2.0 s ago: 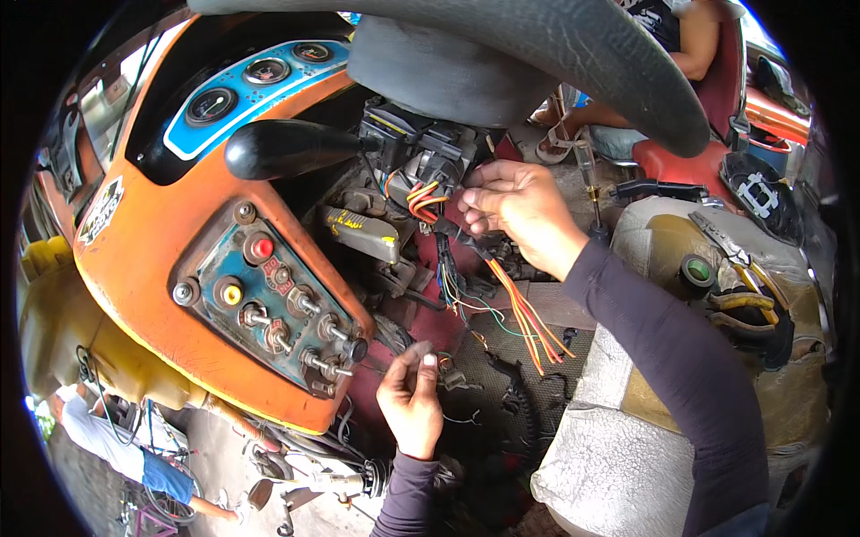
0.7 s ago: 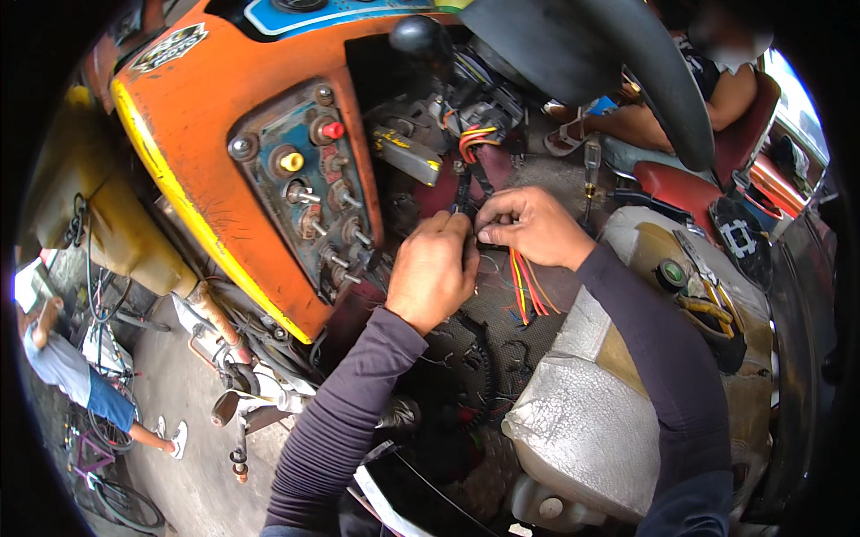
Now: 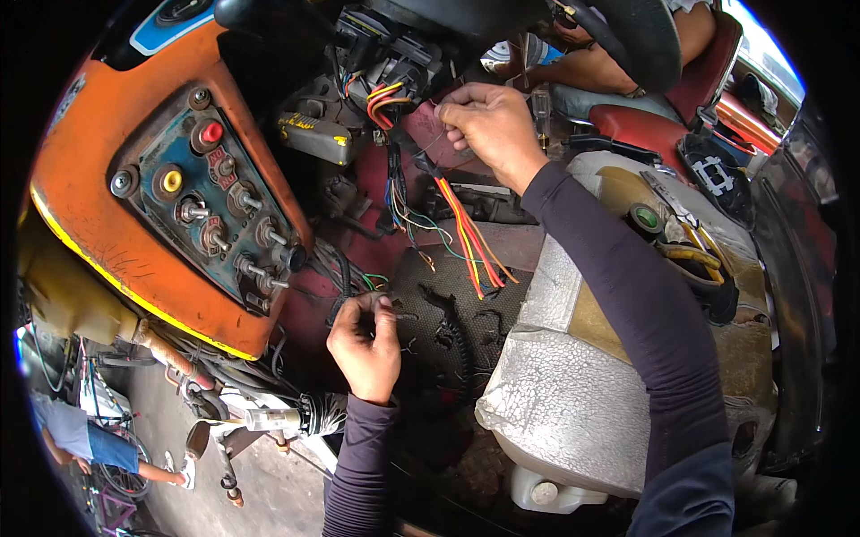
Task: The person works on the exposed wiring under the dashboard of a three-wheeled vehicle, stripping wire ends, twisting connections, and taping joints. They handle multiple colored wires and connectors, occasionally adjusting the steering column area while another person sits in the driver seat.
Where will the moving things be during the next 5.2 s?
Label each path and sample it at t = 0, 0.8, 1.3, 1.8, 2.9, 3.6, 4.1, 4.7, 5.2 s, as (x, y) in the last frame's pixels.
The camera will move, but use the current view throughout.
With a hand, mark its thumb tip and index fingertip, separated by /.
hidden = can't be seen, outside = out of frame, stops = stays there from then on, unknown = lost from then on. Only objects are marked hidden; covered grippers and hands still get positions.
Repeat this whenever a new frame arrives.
small grey plastic wire connector: hidden (391, 296) (391, 296) (391, 296) (389, 244) hidden hidden hidden hidden
bundle of thin multicolored wires: (406, 217) (406, 217) (406, 217) (406, 217) (406, 217) (406, 217) (406, 217) (406, 217) (402, 197)
left hand: (383, 302)/(382, 305) (370, 298)/(371, 301) (365, 298)/(367, 300) (362, 311)/(355, 289) (393, 248)/(395, 233) (412, 255)/(419, 245) (426, 249)/(432, 236) (404, 261)/(404, 254) (410, 200)/(417, 218)
right hand: (436, 112)/(437, 114) (417, 106)/(420, 102) (413, 107)/(418, 106) (425, 94)/(446, 93) (476, 200)/(466, 196) (475, 211)/(465, 208) (476, 206)/(470, 206) (448, 193)/(443, 186) (453, 198)/(445, 188)

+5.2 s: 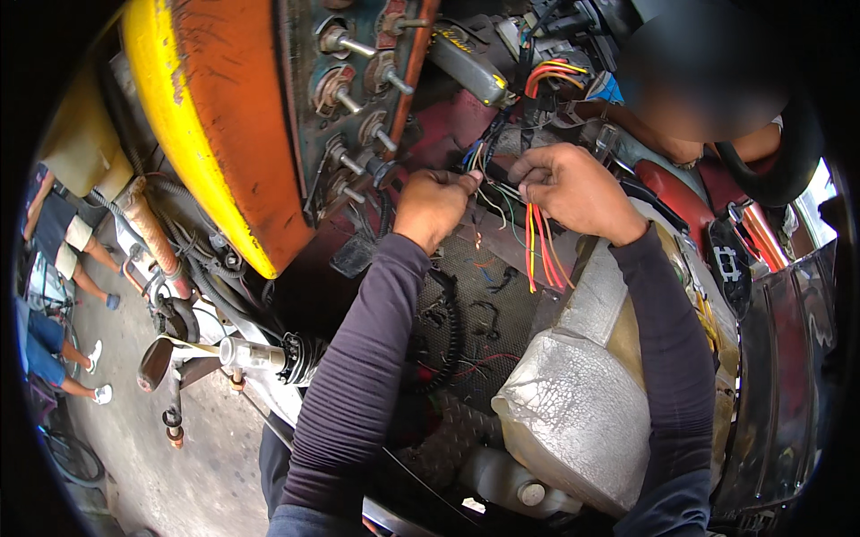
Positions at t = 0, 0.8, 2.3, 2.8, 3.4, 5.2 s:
small grey plastic wire connector: hidden (432, 252) (436, 226) (440, 226) (438, 234) (446, 222)
left hand: (477, 174)/(473, 194) (462, 180)/(467, 184) (446, 238)/(432, 219) (451, 237)/(437, 218) (443, 246)/(438, 223) (454, 234)/(451, 209)
right hand: (528, 191)/(519, 179) (531, 197)/(519, 184) (462, 228)/(457, 213) (462, 231)/(457, 216) (492, 217)/(484, 205) (465, 223)/(460, 208)

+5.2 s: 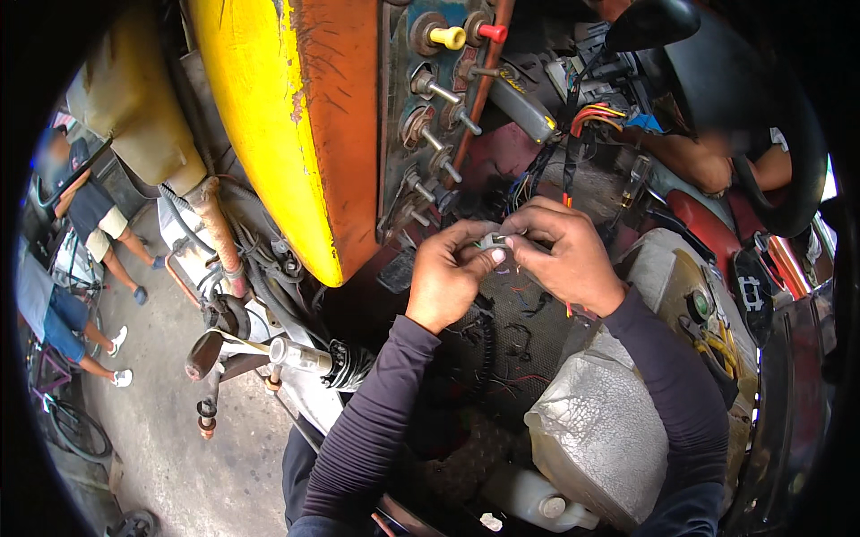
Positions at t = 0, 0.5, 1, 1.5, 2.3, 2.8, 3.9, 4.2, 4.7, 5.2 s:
small grey plastic wire connector: (492, 242) (489, 237) (473, 237) (473, 238) (493, 231) (492, 235) (495, 236) (490, 253) (503, 238) (497, 241)
bundle of thin multicolored wires: (521, 192) (528, 181) (554, 209) (554, 209) (529, 179) (527, 180) (527, 191) (527, 192) (526, 187) (521, 189)
left hand: (500, 253)/(498, 230) (488, 243)/(487, 223) (464, 229)/(467, 221) (466, 227)/(468, 219) (499, 243)/(489, 203) (496, 244)/(489, 219) (490, 237)/(488, 224) (490, 231)/(496, 235) (518, 209)/(516, 222) (501, 209)/(511, 220)
right hand: (511, 244)/(507, 229) (505, 241)/(505, 227) (611, 85)/(661, 9) (598, 46)/(665, 24) (512, 233)/(511, 219) (510, 241)/(508, 226) (543, 207)/(542, 201) (558, 204)/(552, 184) (559, 215)/(552, 201) (540, 219)/(531, 204)

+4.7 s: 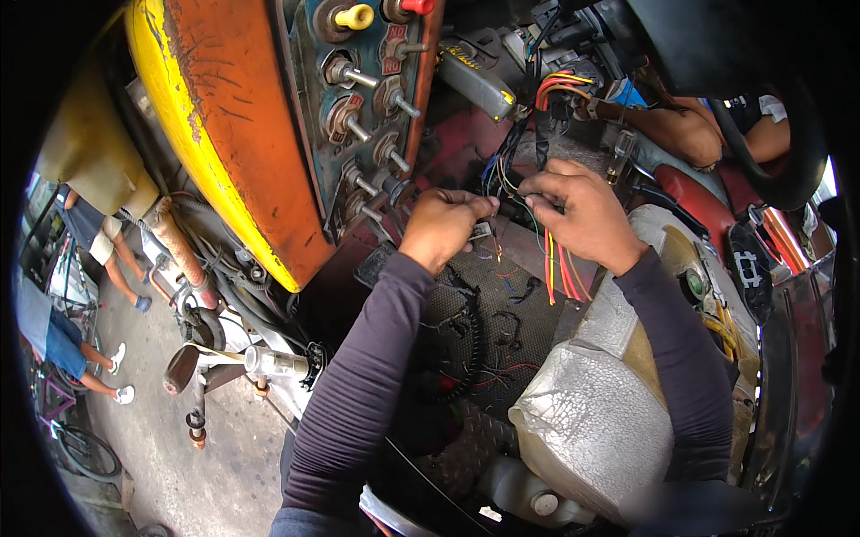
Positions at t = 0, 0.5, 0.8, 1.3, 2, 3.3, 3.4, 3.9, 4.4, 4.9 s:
small grey plastic wire connector: (478, 230) (472, 234) (474, 232) (479, 231) (470, 229) hidden hidden hidden (459, 214) (460, 220)
bundle of thin multicolored wires: (499, 175) (492, 177) (492, 173) (492, 175) (490, 175) (492, 185) (491, 184) (483, 196) (485, 195) (498, 206)
left hand: (492, 198)/(492, 212) (472, 200)/(486, 210) (470, 192)/(486, 206) (483, 216)/(486, 211) (491, 235)/(487, 219) (474, 216)/(473, 214) (475, 217)/(473, 214) (477, 214)/(476, 211) (477, 226)/(465, 203) (467, 229)/(458, 203)
right hand: (535, 202)/(527, 187) (514, 207)/(504, 193) (511, 211)/(504, 191) (507, 198)/(501, 185) (500, 201)/(490, 185) unknown

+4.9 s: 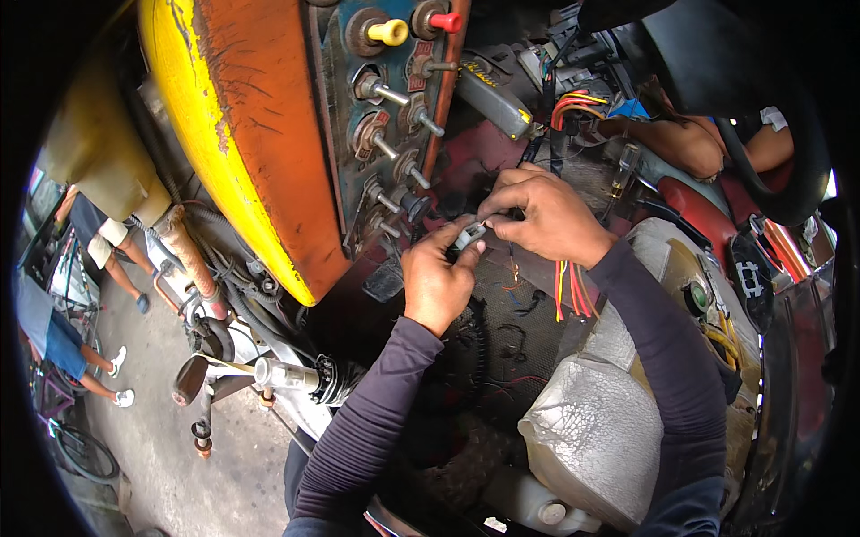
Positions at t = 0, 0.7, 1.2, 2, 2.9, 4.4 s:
small grey plastic wire connector: (470, 235) (477, 239) (496, 224) (476, 240) (497, 227) (461, 246)
bundle of thin multicolored wires: (508, 222) hidden hidden hidden hidden (514, 202)
left hand: (477, 244)/(468, 218) (487, 246)/(479, 232) (494, 244)/(495, 212) (484, 249)/(477, 223) (494, 245)/(492, 212) (470, 253)/(469, 230)
right hand: (495, 230)/(487, 213) (502, 234)/(496, 214) (524, 218)/(513, 205) (503, 232)/(496, 219) (527, 221)/(519, 208) (565, 221)/(552, 215)

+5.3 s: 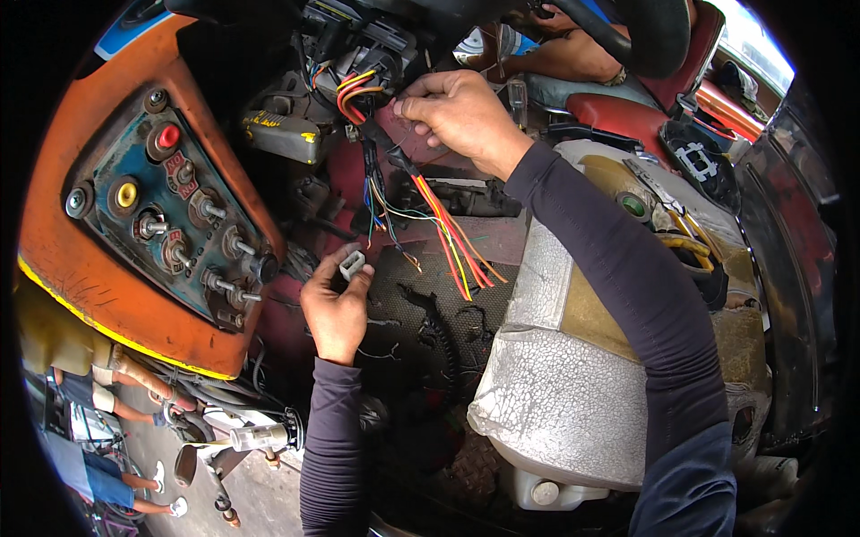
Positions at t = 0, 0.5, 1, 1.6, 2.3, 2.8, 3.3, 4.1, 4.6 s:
small grey plastic wire connector: (352, 264) (352, 264) (354, 263) (363, 264) (358, 261) (365, 247) (374, 243) (382, 243) (401, 219)
left hand: (365, 270)/(358, 250) (366, 269)/(358, 250) (367, 269)/(358, 248) (381, 273)/(368, 234) (379, 265)/(363, 231) (378, 256)/(361, 236) (388, 250)/(371, 230) (396, 248)/(378, 233) (404, 234)/(387, 206)
right hand: (397, 108)/(397, 111) (393, 114)/(400, 107) (422, 111)/(437, 112) (408, 212)/(394, 193) (366, 77)/(372, 68) (407, 210)/(396, 197) (386, 220)/(379, 208) (408, 240)/(392, 223) (422, 207)/(408, 199)

